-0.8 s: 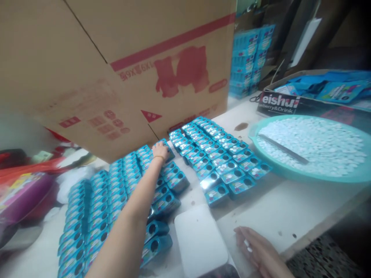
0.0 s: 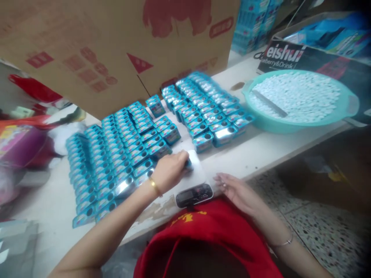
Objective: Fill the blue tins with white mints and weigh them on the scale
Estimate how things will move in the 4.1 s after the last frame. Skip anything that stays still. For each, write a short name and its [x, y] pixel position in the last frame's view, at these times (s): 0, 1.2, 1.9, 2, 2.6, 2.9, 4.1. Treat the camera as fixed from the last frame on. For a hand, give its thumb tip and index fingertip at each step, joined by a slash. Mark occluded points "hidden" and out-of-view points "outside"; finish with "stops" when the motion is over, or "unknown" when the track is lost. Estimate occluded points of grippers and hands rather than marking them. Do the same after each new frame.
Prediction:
blue mint tin: [185, 163] [174, 169] [174, 169] [174, 169] [174, 169] [178, 164] [154, 109]
left hand: [189, 169]/[187, 162] [160, 192]/[160, 188] [160, 192]/[160, 190] [161, 191]/[161, 190] [160, 190]/[160, 185] [183, 173]/[182, 159] [156, 100]/[156, 101]
right hand: [222, 177]/[220, 175] [183, 164]/[182, 166] [189, 159]/[185, 158] [186, 161]/[182, 161] [197, 151]/[194, 151] [215, 163]/[214, 166] [214, 161]/[215, 170]

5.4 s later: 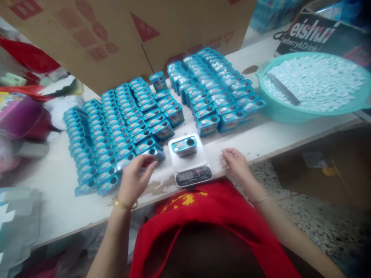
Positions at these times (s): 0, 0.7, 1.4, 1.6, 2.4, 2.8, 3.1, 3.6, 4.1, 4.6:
blue mint tin: [185, 147] [185, 147] [185, 147] [185, 147] [185, 147] [185, 147] [185, 147] [185, 147] [156, 74] [157, 90]
left hand: [157, 164]/[155, 159] [188, 163]/[184, 145] [164, 153]/[164, 145] [162, 157]/[163, 150] [157, 162]/[158, 155] [155, 168]/[156, 162] [154, 167]/[156, 162] [165, 160]/[163, 148] [158, 81]/[155, 67] [160, 89]/[158, 87]
right hand: [223, 150]/[224, 153] [197, 137]/[191, 132] [283, 99]/[285, 99] [285, 102]/[285, 100] [199, 131]/[198, 132] [188, 137]/[184, 136] [222, 132]/[221, 131] [220, 146]/[222, 150] [217, 147]/[218, 153] [218, 147]/[218, 152]

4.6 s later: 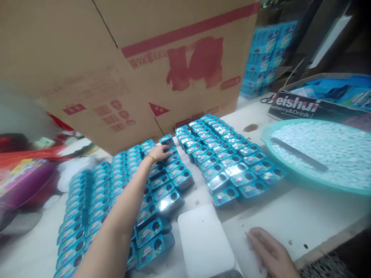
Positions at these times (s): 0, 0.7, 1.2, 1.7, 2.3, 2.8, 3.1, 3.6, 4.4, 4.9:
blue mint tin: [167, 141] [164, 141] [208, 243] [207, 245] [207, 245] [206, 244] [210, 247] [204, 245] [206, 246] [204, 236]
handful of white mints: hidden hidden hidden hidden hidden hidden hidden hidden [230, 264] [251, 262]
left hand: [171, 152]/[170, 149] [166, 149]/[164, 140] [213, 264]/[208, 233] outside outside/[183, 276] [211, 261]/[200, 232] [207, 260]/[222, 256] [205, 260]/[216, 257] [205, 262]/[215, 258] [205, 247]/[197, 227]
right hand: [249, 236]/[250, 242] [253, 236]/[252, 241] [257, 243]/[257, 247] [258, 246]/[257, 246] [256, 246]/[258, 250] [241, 263]/[236, 268] [234, 242]/[229, 250] [223, 235]/[217, 234] [226, 240]/[224, 243] [247, 247]/[242, 246]

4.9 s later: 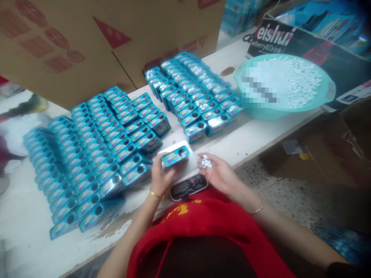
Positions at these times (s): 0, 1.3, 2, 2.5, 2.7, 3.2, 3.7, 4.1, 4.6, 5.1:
handful of white mints: [206, 162] hidden [199, 170] [199, 169] [200, 169] [215, 168] [219, 171] [214, 173] [211, 173] [201, 174]
left hand: [176, 164]/[169, 153] [218, 192]/[219, 187] [181, 173]/[190, 168] [178, 173]/[185, 168] [178, 169]/[174, 158] [170, 168]/[154, 152] [146, 172]/[141, 165] [151, 172]/[148, 164] [163, 171]/[158, 161] [180, 168]/[174, 154]
right hand: [204, 155]/[201, 155] [213, 178]/[207, 175] [197, 159]/[194, 156] [196, 161]/[193, 157] [200, 161]/[196, 158] [217, 159]/[210, 157] [218, 163]/[212, 159] [215, 164]/[207, 161] [211, 166]/[204, 161] [202, 164]/[196, 162]

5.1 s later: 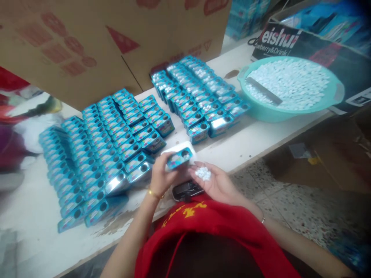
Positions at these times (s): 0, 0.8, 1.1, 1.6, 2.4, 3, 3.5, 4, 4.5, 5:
blue mint tin: [179, 159] [176, 161] [174, 162] [176, 159] [177, 160] [177, 160] [167, 136] [136, 94] [143, 96] [143, 96]
blue mint tin: [198, 133] [198, 133] [198, 133] [198, 133] [198, 133] [198, 133] [198, 133] [198, 133] [198, 124] [184, 151]
handful of white mints: [203, 174] [200, 170] [198, 172] [210, 168] [223, 167] [221, 170] [211, 170] [216, 165] [221, 161] [232, 178]
left hand: [182, 167]/[176, 153] [178, 173]/[184, 168] [175, 173]/[182, 169] [178, 166]/[170, 156] [155, 165]/[151, 156] [172, 163]/[168, 152] [165, 139]/[164, 127] [140, 92]/[138, 89] [204, 134]/[204, 129] [189, 154]/[183, 157]
right hand: [204, 164]/[199, 162] [199, 162]/[195, 158] [197, 163]/[193, 159] [210, 161]/[205, 158] [225, 160]/[218, 156] [221, 162]/[215, 158] [209, 162]/[205, 158] unknown

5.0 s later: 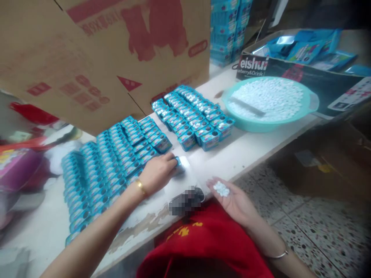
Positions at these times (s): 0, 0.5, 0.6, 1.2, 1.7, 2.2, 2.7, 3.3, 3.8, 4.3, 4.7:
handful of white mints: [221, 189] [224, 191] [221, 191] [208, 191] [195, 187] [195, 187] [194, 182] [210, 200] [226, 213] [208, 201] [208, 198]
left hand: [178, 168]/[173, 171] [154, 180]/[153, 175] [150, 186]/[148, 180] [159, 187]/[158, 177] [177, 184]/[174, 170] [191, 190]/[193, 187] [185, 185]/[188, 183] [200, 196]/[205, 190] [219, 202]/[217, 206] [175, 173]/[176, 173] [172, 170]/[172, 171]
right hand: [221, 182]/[216, 178] [224, 185]/[218, 179] [220, 185]/[214, 180] [208, 184]/[201, 181] [196, 180]/[189, 178] [193, 178]/[185, 174] [193, 175]/[187, 171] [206, 187]/[198, 186] [216, 198]/[213, 198] [205, 191]/[197, 189] [204, 188]/[195, 187]

